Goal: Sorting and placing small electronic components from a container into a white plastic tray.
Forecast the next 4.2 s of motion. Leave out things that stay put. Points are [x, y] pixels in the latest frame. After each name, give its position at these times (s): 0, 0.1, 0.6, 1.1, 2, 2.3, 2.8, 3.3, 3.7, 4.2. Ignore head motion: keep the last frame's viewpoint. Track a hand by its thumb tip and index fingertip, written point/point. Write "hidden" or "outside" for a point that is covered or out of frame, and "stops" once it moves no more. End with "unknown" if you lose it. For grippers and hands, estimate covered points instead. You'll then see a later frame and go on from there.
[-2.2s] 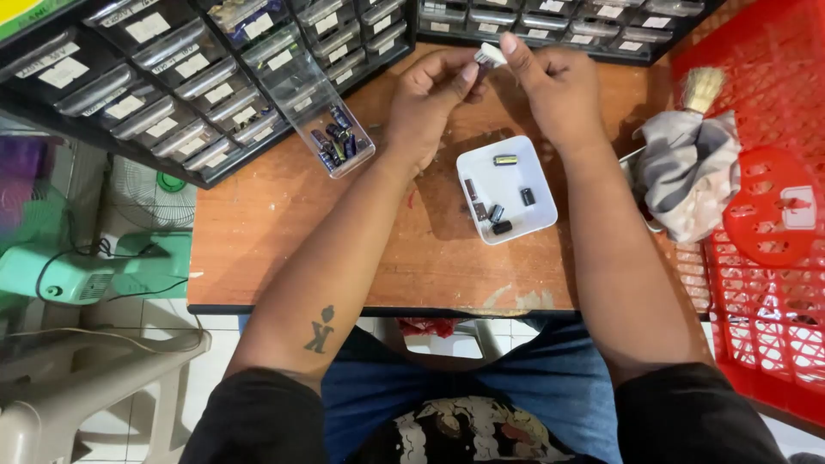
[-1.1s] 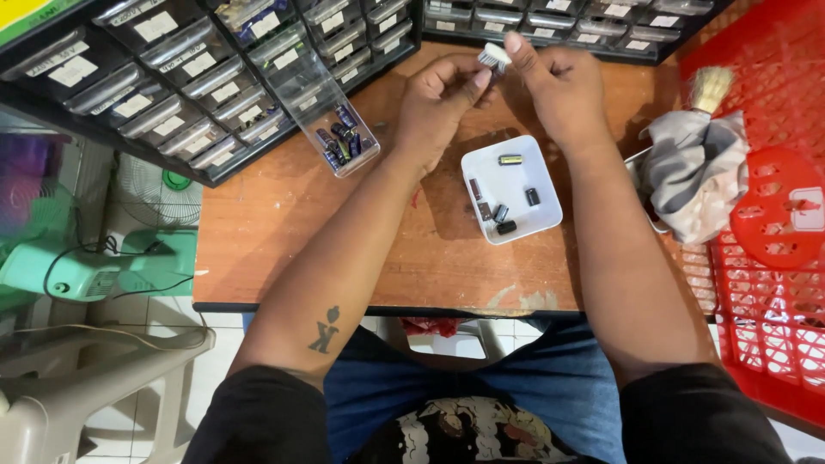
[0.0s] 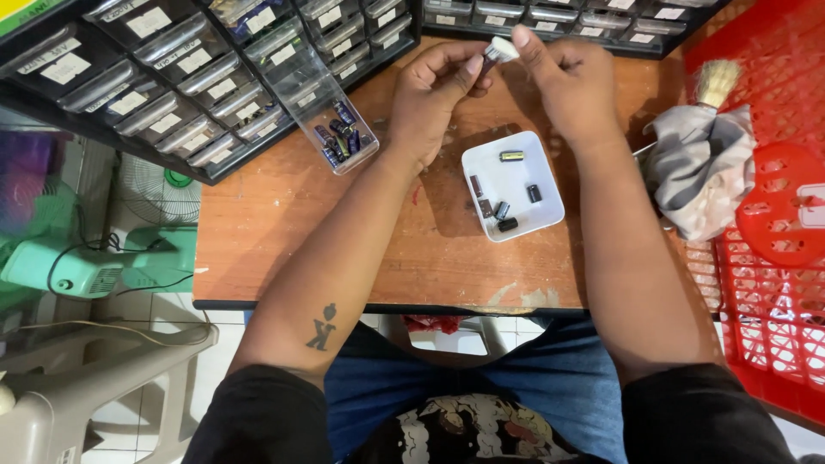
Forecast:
left hand: [482, 66]/[486, 48] [482, 66]/[485, 52] [487, 70]/[490, 57] [487, 74]/[489, 62] [493, 79]/[493, 71] [493, 79]/[495, 70] [492, 73]/[496, 64] [469, 55]/[471, 40] stops
right hand: [516, 33]/[560, 87] [517, 27]/[563, 85] [516, 33]/[562, 87] [512, 35]/[564, 87] [507, 39]/[550, 91] [513, 34]/[551, 90] [516, 32]/[561, 87] [517, 33]/[558, 88] [511, 44]/[543, 91] [507, 43]/[549, 91]

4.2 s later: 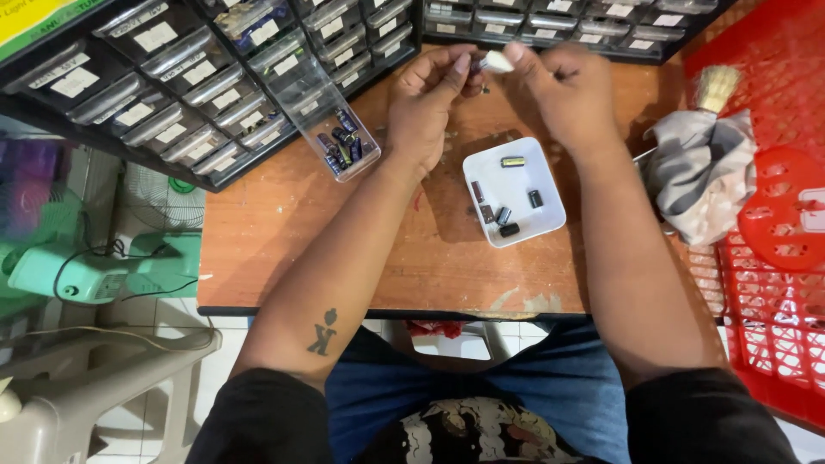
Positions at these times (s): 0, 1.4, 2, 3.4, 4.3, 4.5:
white toothbrush: [500, 62] [509, 58] [512, 59] [500, 79] [548, 29] [530, 69]
brown cylindrical capacitor: [476, 62] [478, 59] [480, 64] [477, 85] [493, 75] [490, 75]
left hand: [468, 66]/[471, 50] [469, 64]/[471, 51] [469, 64]/[473, 54] [500, 96]/[459, 11] [495, 85]/[449, 11] [493, 88]/[448, 11]
right hand: [508, 51]/[550, 97] [516, 43]/[565, 93] [517, 43]/[572, 93] [501, 63]/[558, 103] [554, 36]/[538, 76] [511, 75]/[509, 67]

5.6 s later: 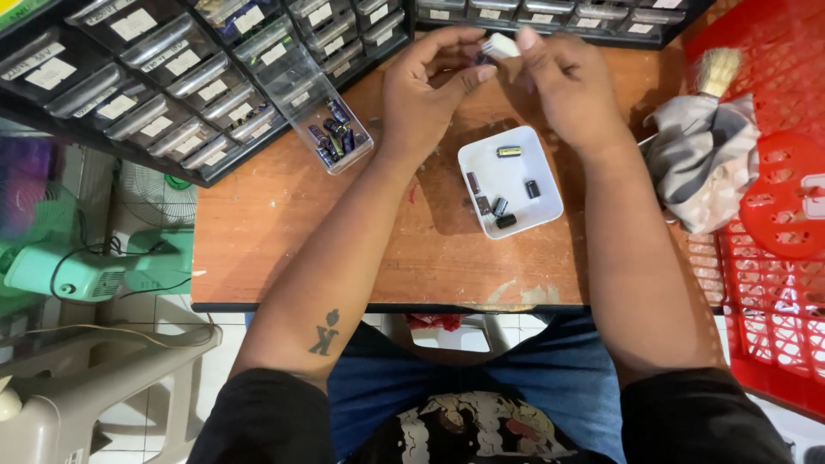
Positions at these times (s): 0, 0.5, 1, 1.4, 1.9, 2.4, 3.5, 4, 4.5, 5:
white toothbrush: [507, 46] [496, 46] [514, 27] [512, 37] [513, 27] [504, 32] [509, 25] [525, 13] [504, 31] [515, 20]
brown cylindrical capacitor: [485, 58] [471, 43] [473, 49] [471, 50] hidden hidden [319, 98] stops
dark blue capacitor with yellow stripe: [509, 151] [509, 151] [509, 151] [509, 151] [509, 151] [509, 151] hidden [524, 63] [487, 31] [476, 24]
left hand: [494, 72]/[480, 34] [476, 61]/[462, 20] [484, 64]/[468, 23] [479, 59]/[464, 22] [410, 121]/[437, 113] [340, 141]/[332, 126] [483, 164]/[493, 162] [510, 81]/[525, 59] [492, 52]/[493, 37] [472, 46]/[475, 26]
right hand: [521, 33]/[530, 94] [508, 40]/[546, 87] [530, 20]/[540, 84] [527, 28]/[571, 80] [532, 20]/[557, 83] [525, 23]/[547, 80] [530, 14]/[563, 73] [544, 6]/[568, 72] [524, 27]/[537, 63] [533, 17]/[559, 56]

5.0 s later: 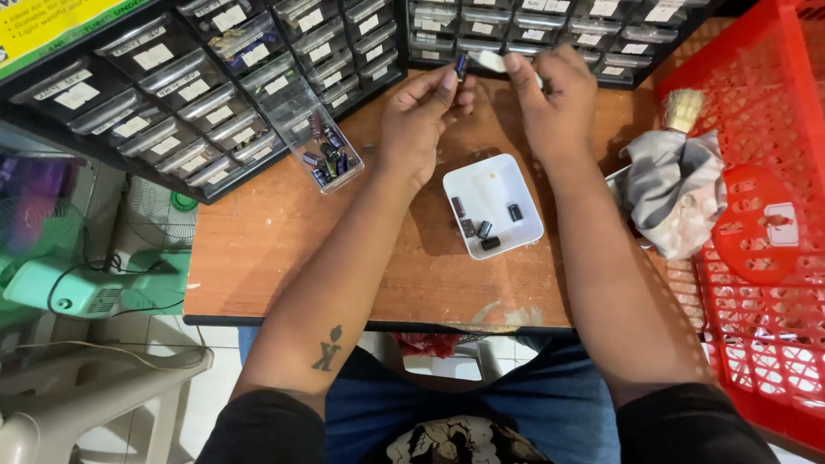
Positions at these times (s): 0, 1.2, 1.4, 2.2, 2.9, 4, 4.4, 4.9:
dark blue capacitor with yellow stripe: [460, 64] [464, 61] [457, 60] [461, 70] [464, 69] [467, 66] [480, 73] [453, 58]
left hand: [456, 83]/[460, 66] [460, 82]/[453, 62] [452, 78]/[450, 59] [454, 82]/[459, 62] [455, 81]/[459, 62] [460, 81]/[461, 59] [471, 82]/[474, 67] [442, 70]/[448, 54]
right hand: [511, 59]/[536, 93] [501, 69]/[513, 92] [502, 63]/[522, 81] [508, 92]/[547, 78] [506, 101]/[552, 76] [522, 53]/[536, 104] [515, 55]/[518, 113] [514, 54]/[526, 120]

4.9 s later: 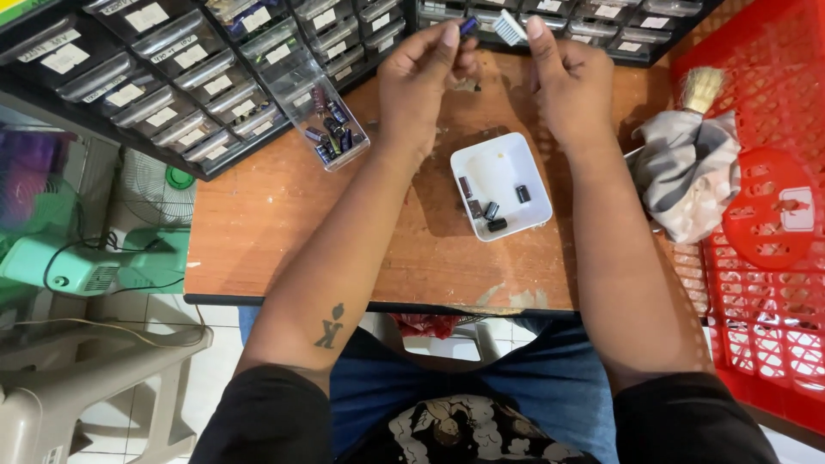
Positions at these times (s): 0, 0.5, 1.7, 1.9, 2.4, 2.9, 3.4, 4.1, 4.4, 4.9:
white toothbrush: [514, 27] [513, 27] [516, 31] [512, 33] [497, 43] [487, 39] [514, 18] [509, 26] [493, 37] [482, 45]
dark blue capacitor with yellow stripe: [467, 26] [490, 40] [471, 29] [485, 32] [467, 29] [464, 41] [468, 32] [461, 29] [462, 30] [462, 40]
left hand: [455, 39]/[461, 21] [479, 49]/[487, 40] [460, 46]/[460, 30] [475, 42]/[476, 35] [454, 36]/[456, 25] [462, 49]/[464, 38] [457, 42]/[465, 35] [449, 34]/[457, 34] [450, 37]/[459, 37] [458, 45]/[463, 38]
right hand: [531, 23]/[539, 95] [531, 24]/[536, 95] [532, 25]/[534, 99] [527, 30]/[530, 102] [512, 37]/[531, 105] [503, 43]/[544, 88] [531, 21]/[530, 82] [525, 29]/[564, 80] [508, 39]/[543, 83] [496, 46]/[526, 83]

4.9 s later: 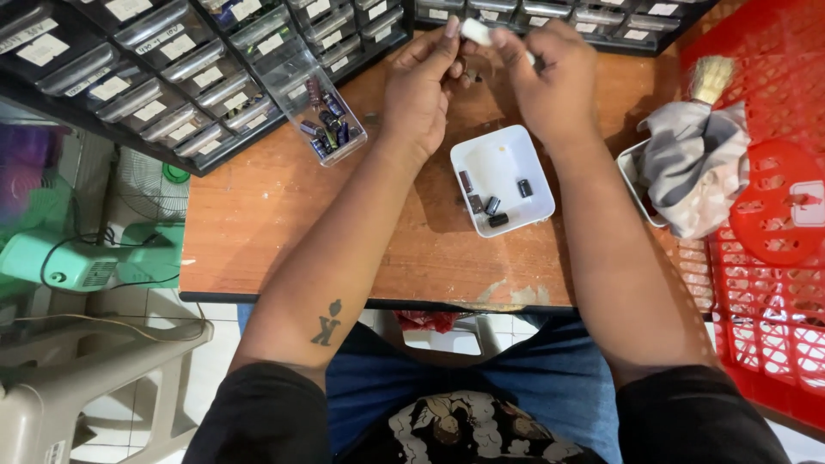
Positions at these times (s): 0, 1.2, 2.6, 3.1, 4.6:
white toothbrush: [482, 34] [495, 21] [503, 21] [487, 28] [489, 34]
right hand: [497, 34]/[527, 73] [511, 22]/[537, 71] [524, 14]/[555, 66] [506, 28]/[542, 74] [508, 30]/[531, 90]

